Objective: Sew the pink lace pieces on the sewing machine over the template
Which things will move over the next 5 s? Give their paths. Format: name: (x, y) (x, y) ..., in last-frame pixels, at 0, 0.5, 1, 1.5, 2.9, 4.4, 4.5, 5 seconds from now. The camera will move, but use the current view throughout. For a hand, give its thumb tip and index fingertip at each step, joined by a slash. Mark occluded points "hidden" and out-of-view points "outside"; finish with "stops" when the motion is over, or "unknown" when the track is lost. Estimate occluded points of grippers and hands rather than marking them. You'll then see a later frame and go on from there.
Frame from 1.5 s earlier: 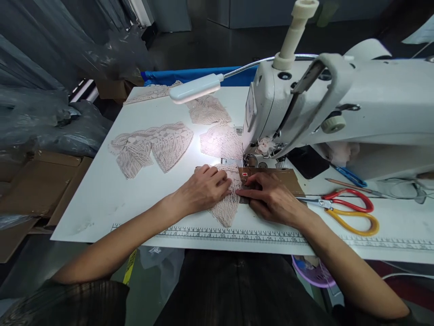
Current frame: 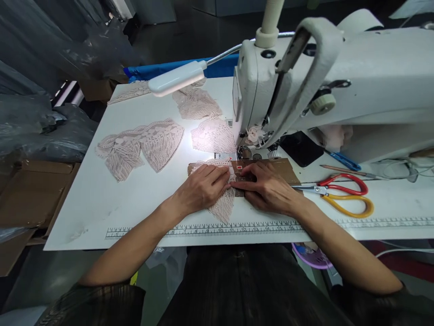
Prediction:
pink lace piece: (217, 187) (219, 189) (223, 179) (224, 178) (224, 173) (226, 164) stops
left hand: (229, 184)/(231, 177) (229, 186)/(232, 170) (235, 175)/(236, 160) (234, 173)/(239, 159) (235, 170)/(238, 160) (234, 182)/(230, 184) (233, 179)/(230, 184) (236, 178)/(231, 184)
right hand: (244, 192)/(229, 188) (243, 191)/(229, 186) (248, 181)/(234, 177) (249, 181)/(235, 176) (248, 176)/(237, 167) (261, 168)/(248, 163) (260, 168)/(247, 164) (249, 185)/(240, 177)

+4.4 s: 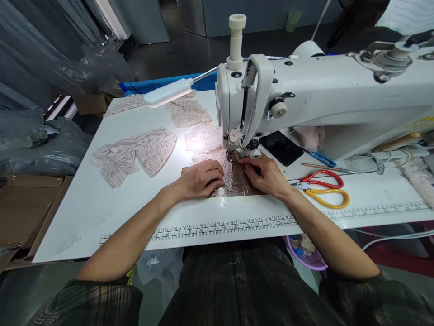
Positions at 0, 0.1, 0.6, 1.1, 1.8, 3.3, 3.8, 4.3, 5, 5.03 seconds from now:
pink lace piece: (216, 167) (216, 167) (215, 169) (215, 165) (216, 166) (214, 165) (215, 161) (212, 154) (211, 150) (211, 150)
left hand: (224, 182)/(221, 185) (223, 179)/(221, 184) (226, 178)/(222, 185) (219, 171)/(223, 171) (225, 186)/(228, 183) (220, 193)/(227, 185) (223, 188)/(228, 176) (223, 182)/(227, 172) (226, 180)/(225, 165) (226, 180)/(225, 165)
right hand: (248, 168)/(236, 165) (247, 168)/(236, 165) (238, 184)/(230, 178) (235, 182)/(226, 175) (244, 171)/(233, 170) (239, 176)/(228, 171) (239, 174)/(228, 165) (239, 174)/(228, 166) stops

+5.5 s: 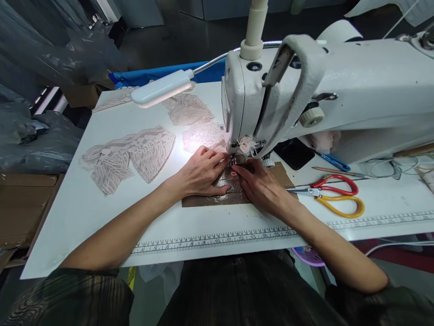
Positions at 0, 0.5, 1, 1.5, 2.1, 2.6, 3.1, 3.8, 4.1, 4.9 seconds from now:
pink lace piece: (130, 153) (130, 153) (130, 153) (130, 153) (130, 153) (130, 153) (136, 160) (134, 162) (132, 161) (163, 283)
pink lace piece: (203, 136) (203, 136) (203, 136) (203, 136) (199, 136) (191, 118) (191, 110) stops
left hand: (231, 188)/(228, 165) (230, 182)/(231, 164) (229, 181)/(232, 164) (229, 181)/(232, 165) (217, 149)/(214, 142) (205, 132)/(205, 120) (152, 154)/(139, 144) (150, 155)/(150, 164) (112, 141)/(121, 146) (186, 252)/(188, 258)

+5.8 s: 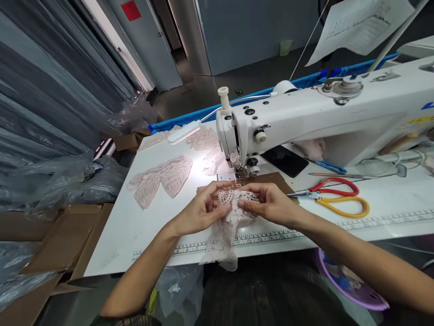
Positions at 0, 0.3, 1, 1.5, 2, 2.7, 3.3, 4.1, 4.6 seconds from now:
pink lace piece: (229, 217) (261, 225) (244, 195) (226, 203) (226, 203) (226, 203) (226, 204) (227, 203) (227, 196)
left hand: (234, 209)/(235, 185) (238, 247)/(247, 217) (229, 199)/(230, 197) (223, 198)/(218, 181) (220, 197)/(215, 181) (223, 198)/(215, 181) (219, 194)/(213, 178) (235, 194)/(236, 183) (235, 189)/(237, 176)
right hand: (236, 203)/(233, 199) (272, 197)/(273, 201) (259, 179)/(261, 180) (242, 185)/(238, 185) (241, 192)/(233, 184) (246, 194)/(235, 188) (249, 203)/(235, 201) (248, 201)/(236, 198) (247, 195)/(237, 191)

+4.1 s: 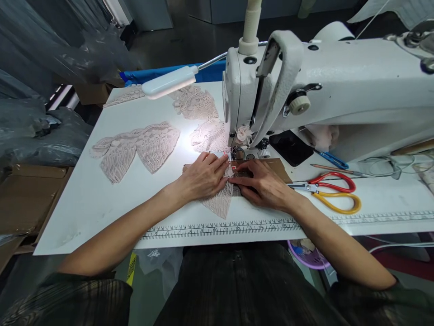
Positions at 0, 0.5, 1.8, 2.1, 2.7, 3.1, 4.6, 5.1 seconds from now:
pink lace piece: (216, 187) (218, 179) (219, 175) (219, 171) (219, 168) (221, 167) (220, 165) (218, 164)
left hand: (228, 179)/(230, 165) (228, 173)/(232, 158) (229, 179)/(230, 166) (231, 179)/(230, 164) (228, 168)/(227, 154) (221, 163)/(223, 157) (230, 192)/(228, 185) (232, 184)/(230, 178)
right hand: (241, 187)/(228, 183) (241, 181)/(230, 175) (241, 178)/(231, 170) (241, 174)/(231, 166) (240, 180)/(231, 172) (250, 169)/(241, 162) (237, 186)/(237, 183) (235, 182)/(234, 184)

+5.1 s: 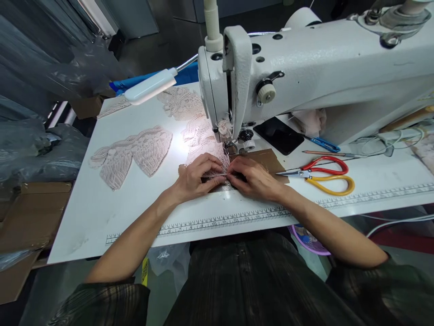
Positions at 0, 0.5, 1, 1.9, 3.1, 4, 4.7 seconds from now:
pink lace piece: (210, 160) (212, 157) (211, 162) (211, 160) (206, 153) (204, 145) (204, 143)
left hand: (226, 178)/(224, 173) (220, 176)/(223, 176) (223, 181)/(226, 182) (222, 186)/(223, 183) (225, 178)/(226, 164) (225, 176)/(222, 156) (225, 177)/(221, 154)
right hand: (229, 176)/(228, 178) (237, 179)/(227, 179) (241, 170)/(227, 162) (240, 174)/(225, 170) (235, 168)/(225, 161) (235, 165)/(227, 158) (237, 152)/(235, 153)

